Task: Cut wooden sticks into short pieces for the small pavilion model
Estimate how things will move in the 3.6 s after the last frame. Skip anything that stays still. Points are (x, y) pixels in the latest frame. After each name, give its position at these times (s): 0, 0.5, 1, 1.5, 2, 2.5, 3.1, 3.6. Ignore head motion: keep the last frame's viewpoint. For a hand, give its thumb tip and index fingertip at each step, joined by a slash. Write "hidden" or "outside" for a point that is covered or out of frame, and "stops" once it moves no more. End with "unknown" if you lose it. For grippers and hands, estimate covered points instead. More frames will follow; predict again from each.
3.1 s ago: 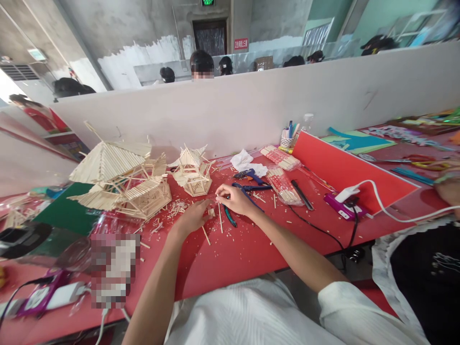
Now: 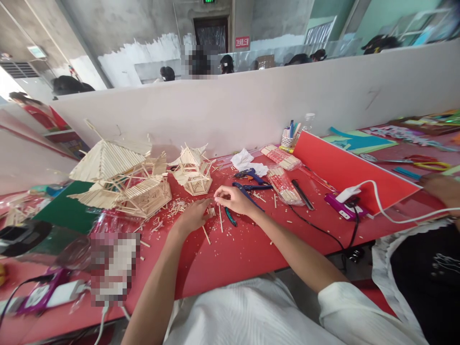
left hand: (210, 215)/(215, 204) (211, 216)/(217, 202) (209, 215)/(216, 203) (213, 204)/(215, 191) (215, 205)/(218, 192) stops

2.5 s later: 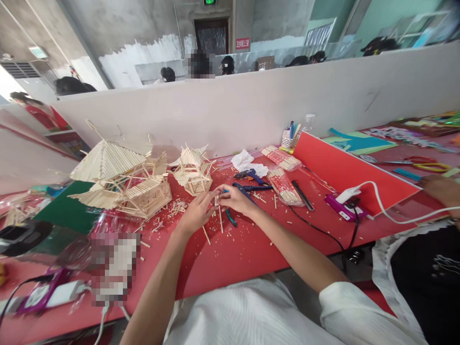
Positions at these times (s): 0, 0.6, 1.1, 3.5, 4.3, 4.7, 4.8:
left hand: (217, 207)/(220, 193) (217, 207)/(219, 195) (216, 207)/(219, 196) (101, 301)/(108, 280) (95, 281)/(104, 268) (94, 293)/(111, 270) (95, 295)/(112, 271)

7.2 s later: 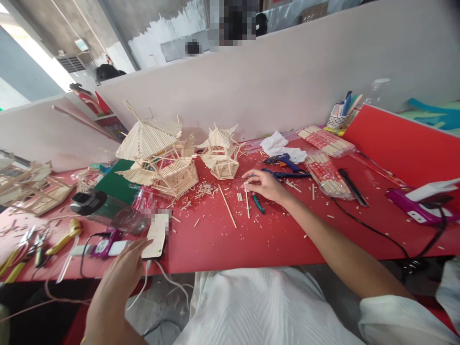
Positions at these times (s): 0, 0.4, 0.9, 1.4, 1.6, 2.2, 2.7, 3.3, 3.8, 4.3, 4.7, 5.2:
left hand: (136, 258)/(151, 241) (136, 260)/(151, 242) (138, 259)/(151, 240) (141, 260)/(155, 241) (141, 261)/(156, 242) (136, 246)/(147, 223) (144, 236)/(150, 215) (156, 243)/(147, 229) (156, 244)/(148, 230) (157, 244)/(149, 231) (144, 246)/(144, 231) (131, 261)/(139, 235)

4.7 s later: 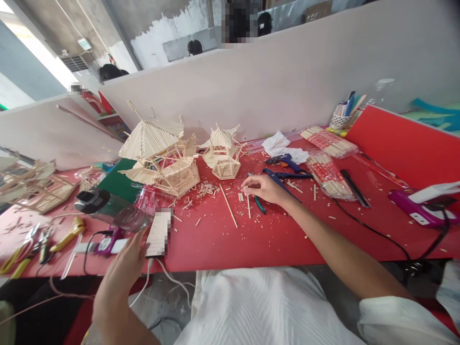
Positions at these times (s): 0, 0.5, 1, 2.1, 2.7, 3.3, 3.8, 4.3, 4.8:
left hand: (146, 244)/(146, 229) (134, 258)/(141, 233) (139, 257)/(150, 236) (146, 248)/(156, 224) (136, 259)/(150, 247) (158, 239)/(169, 227) (240, 190)/(246, 178) (253, 189)/(254, 176) (253, 190)/(252, 178)
right hand: (243, 190)/(243, 189) (243, 191)/(243, 189) (243, 190)/(243, 189) (243, 191)/(243, 190) (243, 191)/(243, 190) (243, 191)/(243, 190) (244, 190)/(242, 181) (249, 181)/(249, 171) (249, 182)/(250, 172)

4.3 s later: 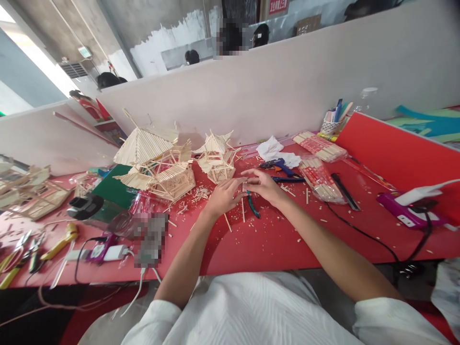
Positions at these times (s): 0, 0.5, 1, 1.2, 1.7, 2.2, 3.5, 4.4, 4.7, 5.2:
left hand: (246, 194)/(247, 181) (246, 194)/(245, 183) (246, 194)/(246, 182) (247, 194)/(246, 181) (246, 194)/(246, 180) (247, 194)/(246, 180) (236, 205)/(242, 197) (236, 198)/(238, 190) (241, 194)/(243, 183) (241, 194)/(245, 184)

